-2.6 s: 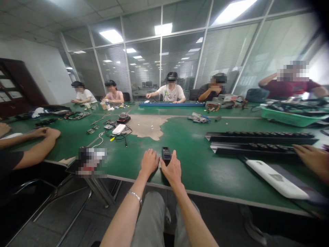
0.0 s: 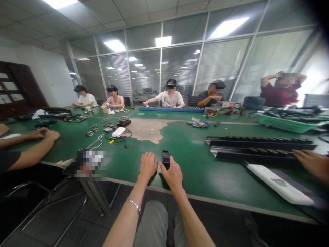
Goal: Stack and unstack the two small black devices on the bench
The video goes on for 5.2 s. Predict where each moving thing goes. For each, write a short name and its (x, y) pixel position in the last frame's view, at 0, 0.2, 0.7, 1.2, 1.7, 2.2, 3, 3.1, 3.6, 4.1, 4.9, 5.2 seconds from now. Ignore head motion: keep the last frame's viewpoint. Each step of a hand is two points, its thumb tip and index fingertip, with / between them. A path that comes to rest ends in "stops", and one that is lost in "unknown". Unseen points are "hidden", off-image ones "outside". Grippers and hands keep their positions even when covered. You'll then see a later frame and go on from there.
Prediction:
black plastic device casing: (166, 159) (166, 159) (166, 159) (168, 155) (178, 159) (178, 161) (178, 160) (178, 160) (179, 160) (166, 155) (163, 156) (163, 158)
right hand: (162, 163)/(169, 157) (162, 163)/(170, 157) (162, 163)/(170, 157) (165, 158)/(172, 152) (176, 162)/(182, 157) (176, 165)/(185, 158) (176, 164)/(187, 157) (176, 164)/(187, 157) (178, 164)/(186, 159) (165, 157)/(173, 151) (161, 159)/(167, 155) (160, 161)/(168, 156)

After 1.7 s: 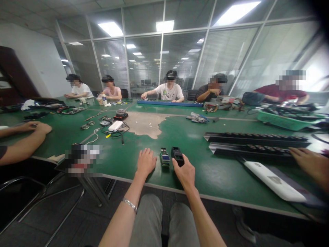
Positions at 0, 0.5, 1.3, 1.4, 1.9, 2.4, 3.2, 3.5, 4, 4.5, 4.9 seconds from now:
black plastic device casing: (177, 156) (177, 158) (177, 157) (177, 157) (178, 157) (165, 152) (162, 153) stops
right hand: (175, 159)/(181, 154) (174, 162)/(184, 155) (174, 161)/(186, 154) (174, 161)/(186, 154) (177, 161)/(185, 156) (164, 155)/(172, 148) (160, 156)/(166, 152) (158, 159)/(166, 153) (159, 159)/(169, 153) (159, 160)/(173, 152) (159, 159)/(172, 151)

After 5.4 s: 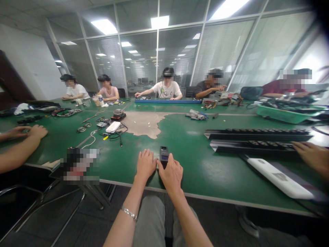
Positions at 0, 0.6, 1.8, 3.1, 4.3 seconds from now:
black plastic device casing: (164, 156) (164, 157) (180, 158) (181, 158) (167, 153)
left hand: (156, 159)/(154, 153) (156, 159)/(153, 153) (157, 159)/(154, 154) (160, 161)/(161, 156) (157, 160)/(156, 155)
right hand: (160, 161)/(171, 154) (160, 161)/(170, 155) (177, 164)/(188, 157) (178, 164)/(186, 159) (165, 156)/(175, 151)

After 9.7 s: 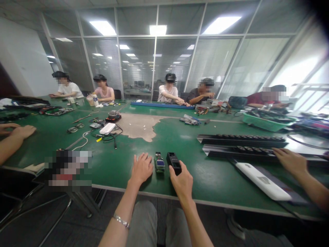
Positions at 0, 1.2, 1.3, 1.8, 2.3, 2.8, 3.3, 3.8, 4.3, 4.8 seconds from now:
black plastic device casing: (174, 163) (173, 163) (174, 163) (162, 156) (159, 160) (158, 161) (159, 160) (160, 160) (160, 160) (170, 155)
right hand: (173, 167)/(180, 161) (171, 169)/(178, 161) (172, 168)/(180, 161) (160, 159)/(169, 151) (157, 164)/(165, 155) (156, 167)/(164, 155) (155, 166)/(164, 155) (155, 165)/(165, 158) (156, 165)/(162, 159) (167, 160)/(174, 154)

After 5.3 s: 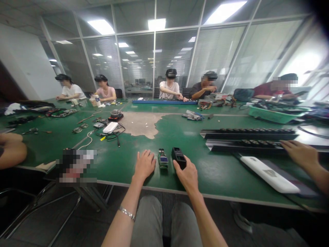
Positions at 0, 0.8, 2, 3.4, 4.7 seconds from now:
black plastic device casing: (178, 157) (179, 158) (179, 156) (160, 158) (161, 156)
right hand: (176, 162)/(182, 155) (175, 163)/(187, 155) (176, 159)/(185, 154) (158, 164)/(164, 153) (157, 160)/(164, 155)

